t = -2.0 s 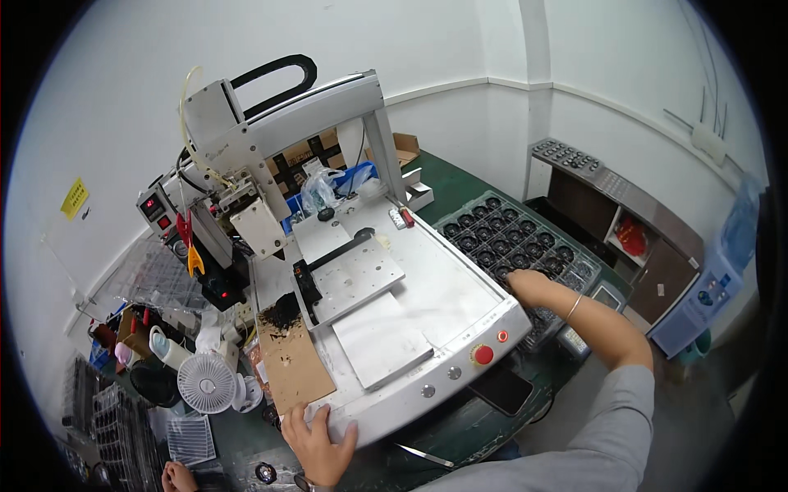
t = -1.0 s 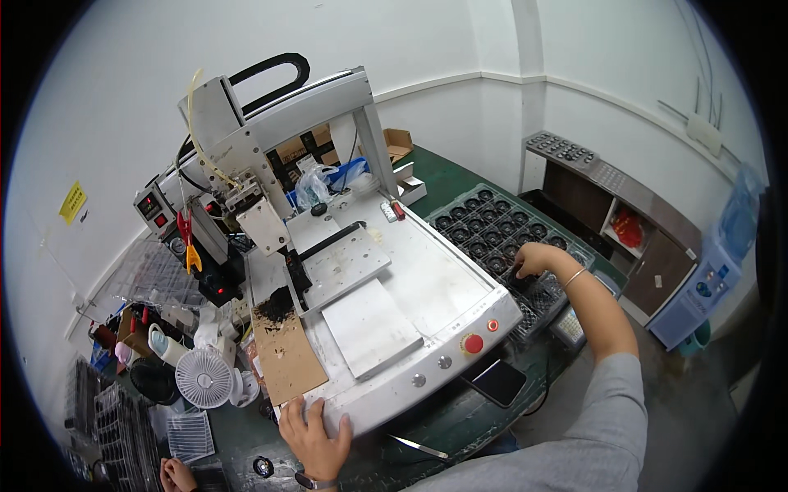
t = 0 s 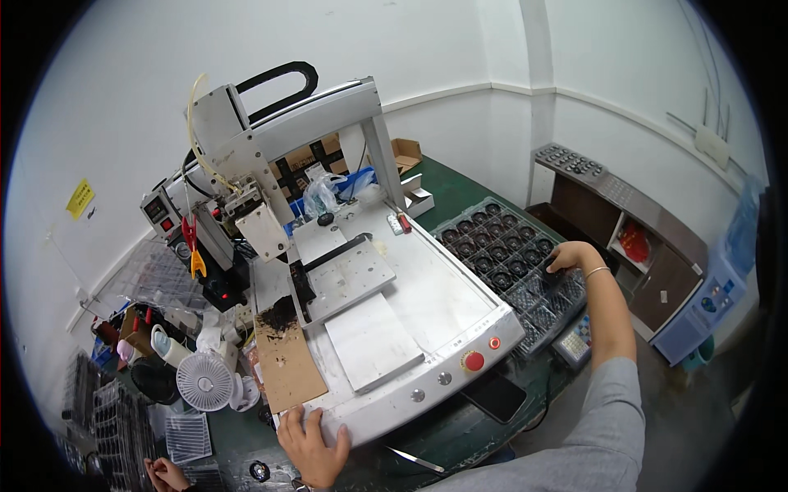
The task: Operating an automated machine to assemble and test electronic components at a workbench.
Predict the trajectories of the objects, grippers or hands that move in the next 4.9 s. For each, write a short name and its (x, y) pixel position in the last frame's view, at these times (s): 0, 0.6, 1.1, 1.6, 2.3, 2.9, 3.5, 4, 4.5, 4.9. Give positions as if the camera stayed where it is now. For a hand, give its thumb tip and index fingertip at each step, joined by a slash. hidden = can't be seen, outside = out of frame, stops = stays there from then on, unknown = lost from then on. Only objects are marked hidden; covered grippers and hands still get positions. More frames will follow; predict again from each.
stack of round black components: (553, 271) (520, 254) (332, 432) (329, 437) (342, 436) (347, 435) (342, 428) (348, 454) (351, 452) hidden
left hand: (341, 432)/(317, 416) (343, 433)/(320, 416) (305, 412)/(332, 399) (304, 423)/(325, 411) (321, 427)/(344, 407) (331, 428)/(349, 413) (331, 431)/(348, 412) (340, 450)/(349, 408) (344, 442)/(353, 412) (363, 459)/(354, 422)
right hand: (548, 273)/(550, 260) (517, 264)/(520, 243) (346, 447)/(312, 418) (331, 452)/(311, 425) (346, 453)/(325, 419) (355, 452)/(327, 433) (346, 446)/(316, 438) (352, 468)/(316, 449) (355, 464)/(318, 446) (363, 470)/(326, 463)

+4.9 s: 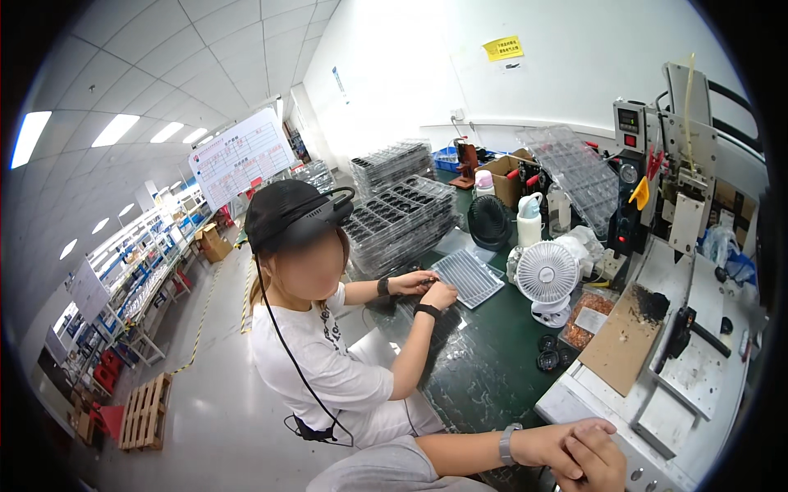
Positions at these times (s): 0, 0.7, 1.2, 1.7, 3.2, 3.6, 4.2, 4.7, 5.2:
round black component: (681, 333) (681, 333) (681, 333) (681, 333) (686, 327) (685, 323) (691, 300) (683, 311) (673, 296)
round black component: hidden hidden hidden hidden hidden (715, 342) (701, 341) (692, 320) (689, 326)
stack of round black components: hidden hidden hidden (568, 461) (733, 397) hidden hidden hidden hidden
left hand: (587, 469)/(613, 439) outside/(607, 461) outside/(604, 459) (566, 489)/(614, 430) (682, 344)/(685, 316) (688, 343)/(683, 312) (692, 314)/(685, 314) (684, 324)/(674, 325) (677, 308)/(667, 310)

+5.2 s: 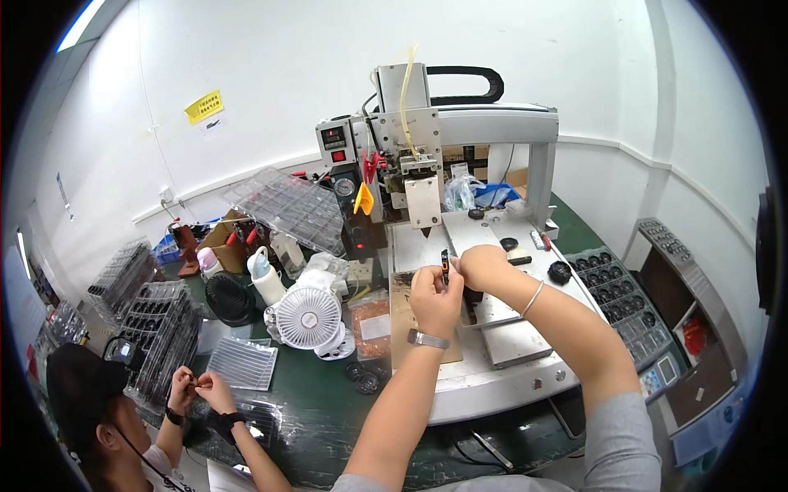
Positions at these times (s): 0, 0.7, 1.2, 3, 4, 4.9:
brown cardboard sheet with black residue: (404, 320) (404, 320) (404, 320) (428, 293) (430, 295) (433, 305)
round black component: (445, 267) (382, 367) (338, 428) hidden hidden hidden
left hand: (453, 270)/(444, 276) (326, 426)/(318, 426) (474, 346)/(454, 315) (436, 280)/(406, 264) (438, 280)/(407, 264) (439, 288)/(407, 270)
right hand: (456, 266)/(471, 270) (528, 430)/(530, 393) (523, 415)/(537, 385) (520, 412)/(538, 387) (519, 411)/(538, 386) (610, 364)/(610, 349)

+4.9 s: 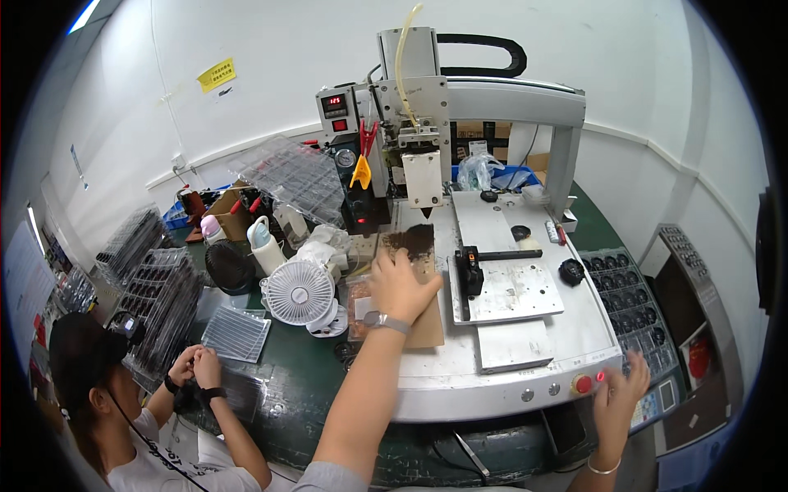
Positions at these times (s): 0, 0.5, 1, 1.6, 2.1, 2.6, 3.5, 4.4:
brown cardboard sheet with black residue: (419, 298) (425, 323) (406, 304) stops
round black component: (473, 272) (473, 272) (473, 272) (473, 272) (473, 272) (473, 272) (442, 267) hidden
round black component: hidden hidden hidden (564, 256) (563, 237) (520, 255) (467, 253) (460, 248)
left hand: (433, 276)/(401, 254) (440, 302)/(410, 274) (438, 300)/(411, 277) (440, 300)/(409, 277) (431, 284)/(411, 269) (444, 277)/(427, 262) (449, 265)/(436, 274) (332, 397)/(309, 383)
right hand: (606, 383)/(610, 367) (555, 243)/(563, 236) (556, 282)/(569, 269) (558, 268)/(571, 258) (552, 241)/(565, 233) (519, 252)/(519, 241) (476, 248)/(474, 246) (471, 252)/(474, 225)

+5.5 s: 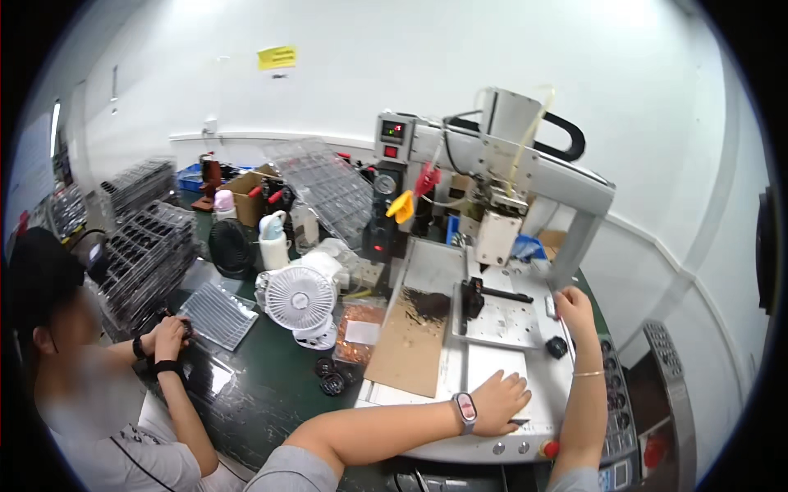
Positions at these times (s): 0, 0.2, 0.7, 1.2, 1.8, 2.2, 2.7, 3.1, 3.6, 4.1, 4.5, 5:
round black component: (474, 296) (474, 296) (474, 296) (474, 296) (474, 296) (490, 301) (492, 303) (489, 303) (458, 294) (365, 331) (260, 403) (269, 414)
round black component: hidden hidden hidden hidden (564, 317) (533, 318) (505, 328) (503, 304) (477, 328) (493, 318) stops
left hand: (513, 427)/(527, 392) (508, 430)/(523, 393) (509, 428)/(522, 390) (508, 433)/(522, 391) (512, 431)/(527, 388) (486, 323)/(473, 311) (483, 306)/(472, 307) (483, 303)/(473, 305) (467, 291)/(457, 294) (360, 331)/(354, 334) (263, 408)/(252, 398) (475, 438)/(491, 417)
right hand: (558, 300)/(560, 306) (552, 321)/(558, 320) (545, 350)/(557, 343) (547, 344)/(559, 337) (549, 329)/(563, 320) (513, 332)/(523, 304) (486, 346)/(482, 321) (487, 307)/(492, 299) (467, 312)/(475, 313) (492, 309)/(499, 284) (565, 450)/(584, 434) (595, 337)/(598, 345)

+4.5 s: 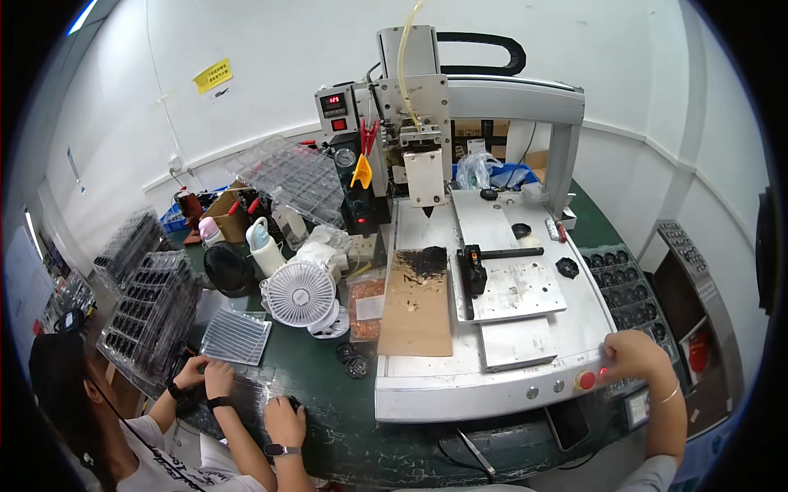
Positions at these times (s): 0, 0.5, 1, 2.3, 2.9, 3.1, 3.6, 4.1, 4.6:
round black component: (474, 271) (474, 271) (474, 271) (474, 271) (469, 242) (474, 253) (491, 262) (367, 378) (311, 363)
stack of round black components: (566, 267) (566, 267) (566, 267) (558, 263) (520, 249) (496, 271) (483, 250) (469, 271) (465, 272)
left hand: (299, 408)/(286, 402) (498, 390)/(506, 364) (539, 366)/(548, 335) unknown
right hand: (601, 378)/(618, 357) (603, 253)/(609, 261) (557, 237)/(566, 241) (553, 277)/(561, 259) (519, 249)/(515, 235) (493, 268)/(482, 257) (482, 244)/(475, 237) (468, 254)/(471, 253) (510, 241)/(526, 199)

